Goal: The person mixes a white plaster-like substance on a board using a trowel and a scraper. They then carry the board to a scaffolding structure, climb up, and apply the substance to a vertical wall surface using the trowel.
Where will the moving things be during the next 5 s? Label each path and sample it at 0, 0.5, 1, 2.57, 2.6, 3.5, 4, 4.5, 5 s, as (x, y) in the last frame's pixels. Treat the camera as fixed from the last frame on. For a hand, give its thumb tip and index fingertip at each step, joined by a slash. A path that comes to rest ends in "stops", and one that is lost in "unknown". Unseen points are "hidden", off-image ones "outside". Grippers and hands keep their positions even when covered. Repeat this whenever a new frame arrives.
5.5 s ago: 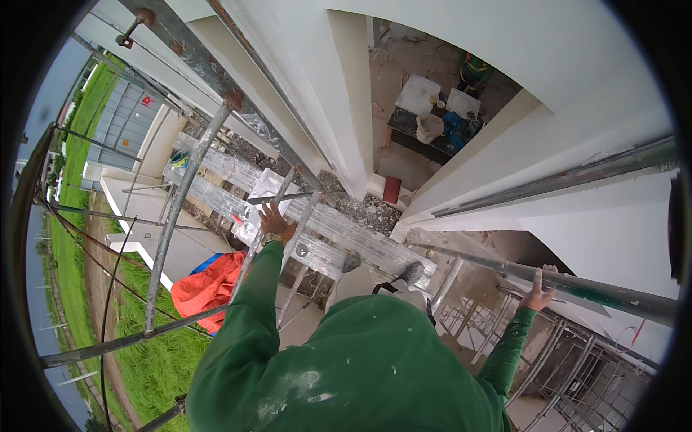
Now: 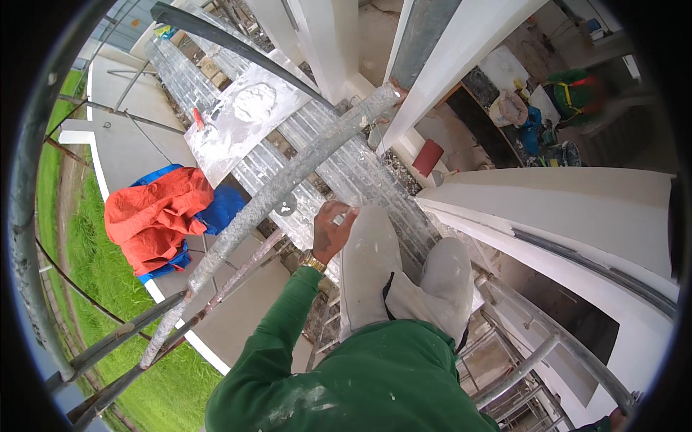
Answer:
flat rectangular mixing board with white plaster: (247, 121) (247, 121) (249, 111) (266, 140) (266, 148) (308, 210) (311, 211) (313, 219) (313, 219)
left hand: (354, 210)/(349, 208) (215, 198)/(222, 202) (201, 183)/(216, 179) (253, 214)/(258, 209) (255, 220)/(260, 215) (330, 277)/(339, 281) (339, 282)/(333, 292) (316, 266)/(308, 263) (260, 215)/(231, 197)

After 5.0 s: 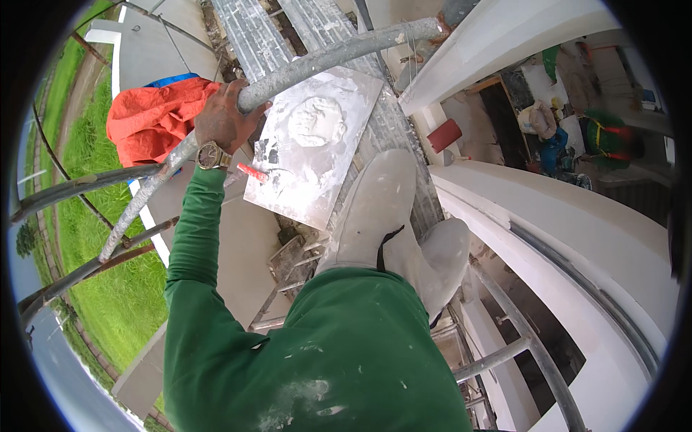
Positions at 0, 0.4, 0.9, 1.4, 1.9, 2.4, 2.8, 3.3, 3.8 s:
wide trowel with red handle: (266, 178) (266, 178) (266, 178) (266, 178) (266, 178) (271, 194) (194, 167) (188, 80) (190, 80)
left hand: (266, 105)/(243, 82) (274, 101)/(247, 84) (274, 98)/(247, 81) (280, 106)/(254, 82) (270, 177)/(269, 162) (258, 201)/(257, 189) (181, 198)/(165, 181) (189, 114)/(170, 107) (191, 113)/(175, 105)

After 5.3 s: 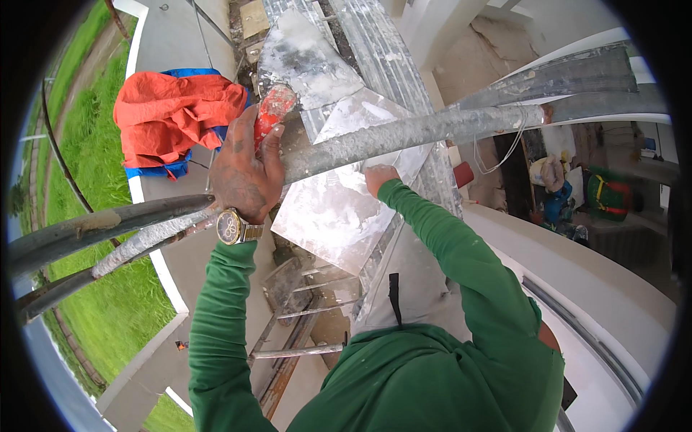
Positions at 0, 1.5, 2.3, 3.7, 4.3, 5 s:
wide trowel with red handle: (292, 84) (354, 276) (319, 282) (365, 272) (499, 261) (582, 289)
flat metal scraper blade: (365, 165) (474, 362) (393, 142) (481, 258) (564, 345) (534, 370)
left hand: (274, 130)/(252, 107) (337, 298)/(349, 280) (315, 308)/(325, 298) (348, 294)/(359, 283) (500, 278)/(492, 272) (578, 304)/(574, 290)
right hand: (370, 178)/(372, 177) (442, 302)/(426, 307) (371, 158)/(372, 153) (457, 252)/(455, 232) (531, 341)/(539, 332) (496, 386)/(512, 370)

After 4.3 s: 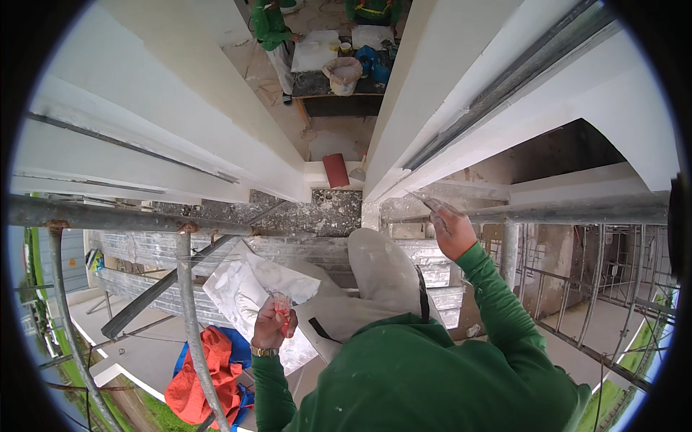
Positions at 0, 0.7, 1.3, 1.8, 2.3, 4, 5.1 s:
wide trowel with red handle: (280, 294) (334, 183) (255, 208) (275, 222) (248, 273) hidden hidden
flat metal scraper blade: (429, 203) (462, 254) (472, 256) (471, 258) (417, 216) hidden hidden
left hand: (277, 314)/(286, 304) (328, 219)/(331, 201) (275, 242)/(264, 225) (280, 264)/(282, 247) (247, 343)/(248, 309) unknown
right hand: (436, 223)/(429, 207) (481, 279)/(468, 254) (480, 273)/(473, 250) (472, 272)/(468, 255) (431, 236)/(430, 237) unknown

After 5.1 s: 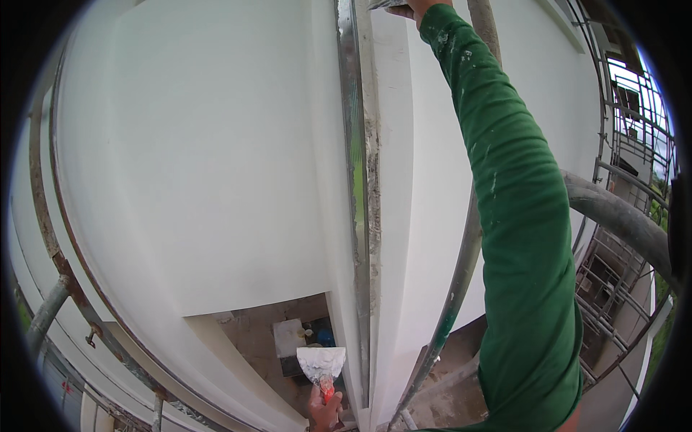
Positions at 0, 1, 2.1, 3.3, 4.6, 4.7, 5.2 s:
wide trowel with red handle: (322, 370) (256, 397) (279, 358) (360, 386) (341, 384) (358, 392) (330, 366)
flat metal scraper blade: (386, 4) hidden hidden (388, 371) (393, 360) (382, 359) (397, 7)
left hand: (337, 391)/(330, 382) (275, 410)/(275, 407) (294, 385)/(288, 369) (362, 404)/(351, 382) (355, 410)/(341, 391) (361, 405)/(345, 383) (340, 391)/(336, 378)
right hand: (397, 6)/outside outside outside (398, 366)/(388, 367) (406, 350)/(397, 352) (398, 348)/(388, 351) (416, 21)/(408, 9)

